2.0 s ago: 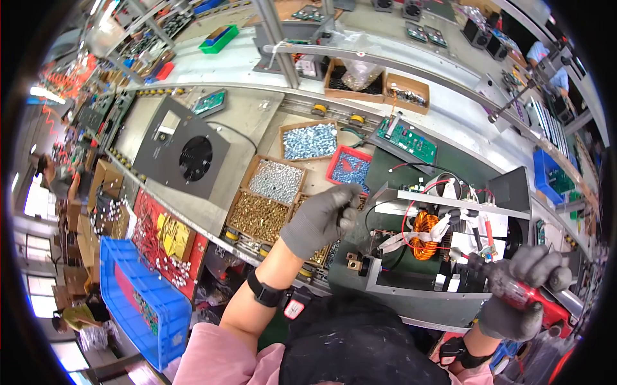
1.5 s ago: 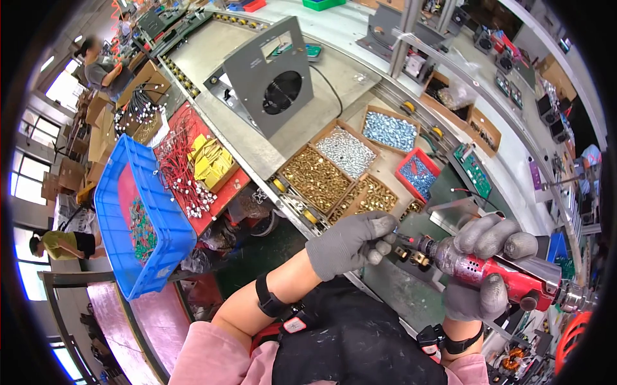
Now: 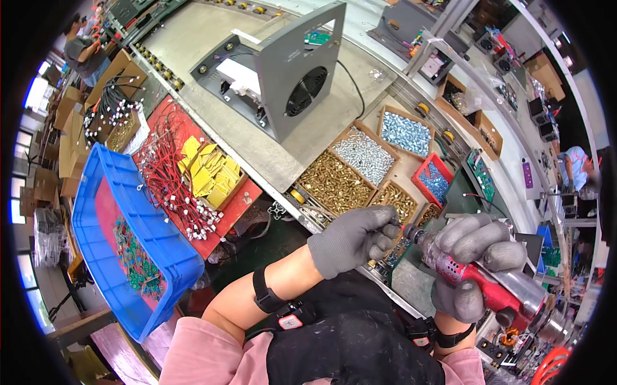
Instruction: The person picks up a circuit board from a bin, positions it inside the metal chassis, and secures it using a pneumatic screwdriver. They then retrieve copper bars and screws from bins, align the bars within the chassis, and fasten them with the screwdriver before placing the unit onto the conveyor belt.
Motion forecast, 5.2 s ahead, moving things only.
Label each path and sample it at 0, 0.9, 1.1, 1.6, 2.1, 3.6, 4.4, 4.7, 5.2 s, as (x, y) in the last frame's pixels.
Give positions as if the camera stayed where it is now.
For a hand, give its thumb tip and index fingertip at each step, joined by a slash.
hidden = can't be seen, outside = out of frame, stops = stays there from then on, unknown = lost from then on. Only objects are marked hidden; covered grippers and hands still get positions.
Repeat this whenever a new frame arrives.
red pneumatic screwdriver: (484, 284) (478, 263) (494, 273) (518, 297) (516, 307) (558, 309) (555, 284) (556, 282) (561, 316)
yellow rectangular board: hidden hidden hidden hidden (195, 176) (514, 277) (514, 279) (514, 279) (524, 283)
left hand: (388, 210)/(393, 219) (207, 179)/(196, 175) (207, 181)/(194, 176) (211, 177)/(200, 174) (197, 173)/(186, 157) (518, 284)/(524, 269) (520, 287)/(522, 273) (520, 287)/(521, 278) (536, 282)/(532, 281)
right hand: (466, 282)/(494, 253) (485, 275)/(502, 233) (500, 285)/(518, 243) (527, 307)/(537, 284) (521, 308)/(527, 289) (557, 305)/(561, 298) (550, 275)/(557, 272) (551, 276)/(558, 272) (560, 316)/(566, 307)

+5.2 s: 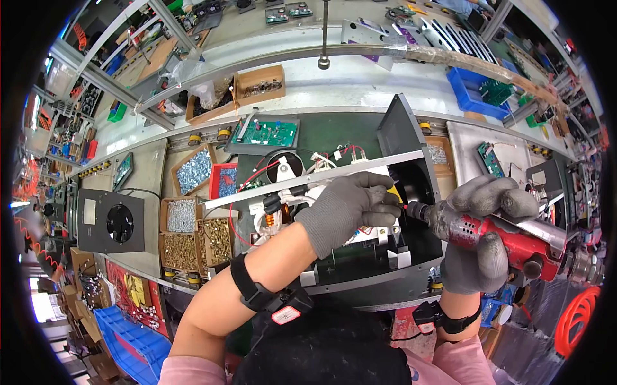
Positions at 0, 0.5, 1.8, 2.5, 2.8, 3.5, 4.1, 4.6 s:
red pneumatic screwdriver: (496, 241) (491, 233) (452, 219) (408, 269) (438, 224) (424, 233) (408, 258) (424, 197)
open metal chassis with copper coil: (333, 212) (333, 212) (327, 221) (327, 225) (327, 231) (324, 230) (320, 231) (317, 231)
left hand: (382, 189)/(388, 187) (384, 178)/(389, 188) (361, 274)/(354, 272) (359, 282)/(353, 280) (359, 286)/(352, 284) (358, 284)/(350, 284) unknown
right hand: (483, 248)/(506, 195) (481, 247)/(504, 184) (425, 215)/(442, 184) (374, 254)/(397, 238) (413, 214)/(439, 184) (400, 227)/(429, 193) (378, 240)/(399, 225) (386, 188)/(399, 174)

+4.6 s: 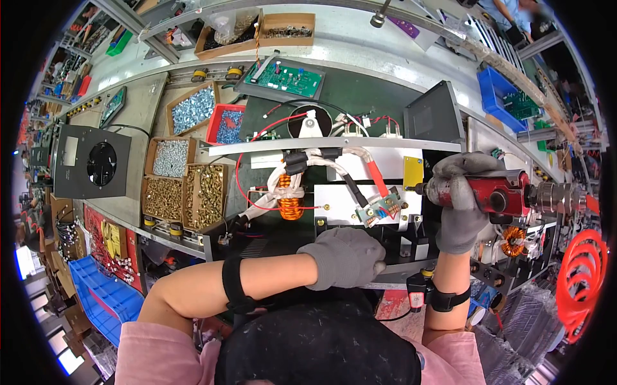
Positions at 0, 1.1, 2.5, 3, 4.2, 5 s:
red pneumatic screwdriver: (487, 193) (535, 236) (481, 144) (481, 135) (488, 143) (485, 156)
open metal chassis with copper coil: (335, 197) (357, 187) (327, 182) (324, 183) (335, 184) (335, 184)
left hand: (380, 265)/(368, 262) (410, 145)/(411, 179) (237, 118)/(237, 102) (236, 114)/(239, 97) (234, 137)/(229, 129) (229, 133)/(225, 132)
right hand: (451, 172)/(467, 161) (539, 247)/(560, 197) (445, 133)/(460, 109) (445, 129)/(451, 114) (471, 136)/(486, 118) (467, 148)/(485, 132)

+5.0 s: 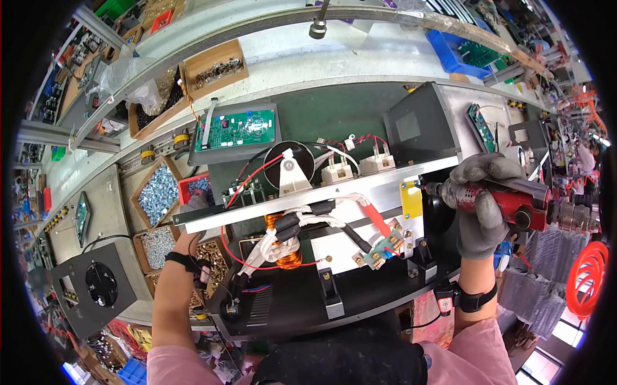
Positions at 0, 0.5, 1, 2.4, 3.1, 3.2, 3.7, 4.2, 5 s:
red pneumatic screwdriver: (501, 202) (505, 202) (512, 211) (552, 289) (552, 288) (548, 268) (512, 238) (503, 229) (504, 241)
left hand: (204, 206)/(200, 207) (164, 201)/(168, 197) (243, 227)/(248, 204) (428, 207)/(417, 237) (437, 212)/(420, 250) (422, 222)/(403, 255) (403, 245)/(385, 263) (396, 310)/(394, 297) (393, 307)/(393, 298)
right hand: (482, 202)/(495, 165) (492, 196)/(502, 162) (491, 209)/(499, 169) (552, 302)/(574, 258) (542, 309)/(567, 267) (540, 280)/(557, 235) (475, 230)/(498, 206) (464, 217)/(480, 211) (469, 225)/(486, 222)

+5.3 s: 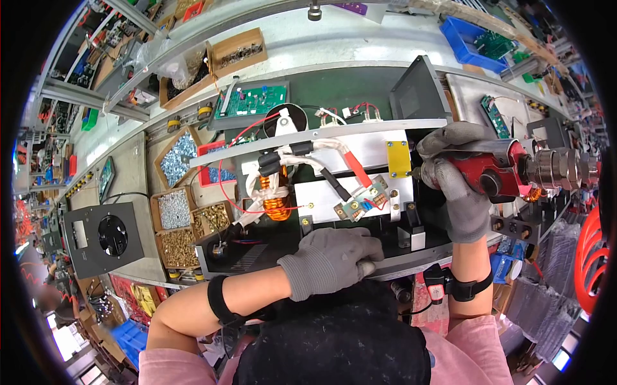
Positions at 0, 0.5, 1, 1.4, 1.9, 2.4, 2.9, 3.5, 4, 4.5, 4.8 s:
red pneumatic screwdriver: (480, 171) (538, 218) (552, 181) (558, 143) (512, 204) (456, 130) (450, 98) (512, 176) (460, 324) (437, 321) (444, 322)
open metal chassis with copper coil: (330, 191) (376, 187) (396, 167) (379, 172) (315, 209) (314, 193) (298, 202) (323, 191) (293, 230) (339, 201) (382, 187)
green work pallet: (337, 106) (337, 106) (337, 106) (337, 106) (337, 106) (337, 106) (337, 106) (337, 106) (337, 106) (334, 193) (363, 198)
left hand: (370, 267)/(372, 256) (392, 242)/(395, 229) (406, 207)/(417, 163) (393, 227)/(394, 191) (282, 202)/(282, 164) (297, 161)/(294, 132) (237, 173)/(234, 142) (209, 249)/(206, 238) (223, 197)/(224, 154) (335, 197)/(367, 179) (382, 191)/(416, 175)
right hand: (434, 160)/(447, 138) (524, 235)/(545, 198) (550, 203)/(546, 191) (516, 155)/(522, 122) (475, 179)/(488, 126) (435, 122)/(445, 90) (425, 86)/(441, 69) (480, 157)/(495, 84) (460, 303)/(472, 294) (424, 315)/(437, 311) (423, 320)/(439, 317)

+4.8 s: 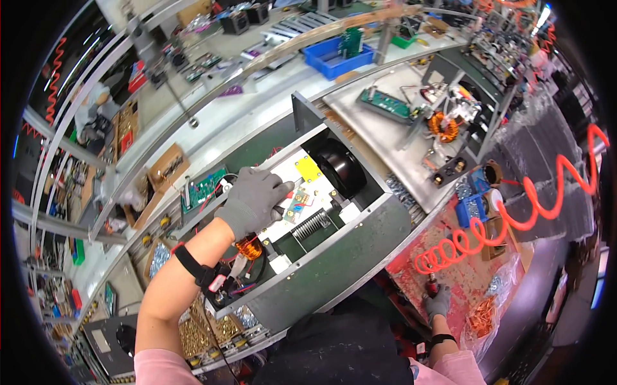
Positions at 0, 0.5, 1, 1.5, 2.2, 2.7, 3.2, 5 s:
red pneumatic screwdriver: (432, 287) (446, 282) (471, 287) (471, 287) (471, 287) (471, 287) hidden hidden
open metal chassis with copper coil: (284, 212) (359, 163) (408, 132) (405, 120) stops
green work pallet: (304, 231) (357, 196) (400, 175) (406, 171) (414, 165) stops
red-handled brush: hidden (507, 179) (507, 179) hidden hidden (514, 197) hidden hidden
left hand: (274, 213)/(290, 189) (362, 150)/(368, 131) (405, 116)/(409, 99) (221, 184)/(213, 170) unknown
right hand: (425, 298)/(439, 287) (424, 302)/(438, 290) (488, 228)/(496, 218) (501, 182)/(512, 167) unknown

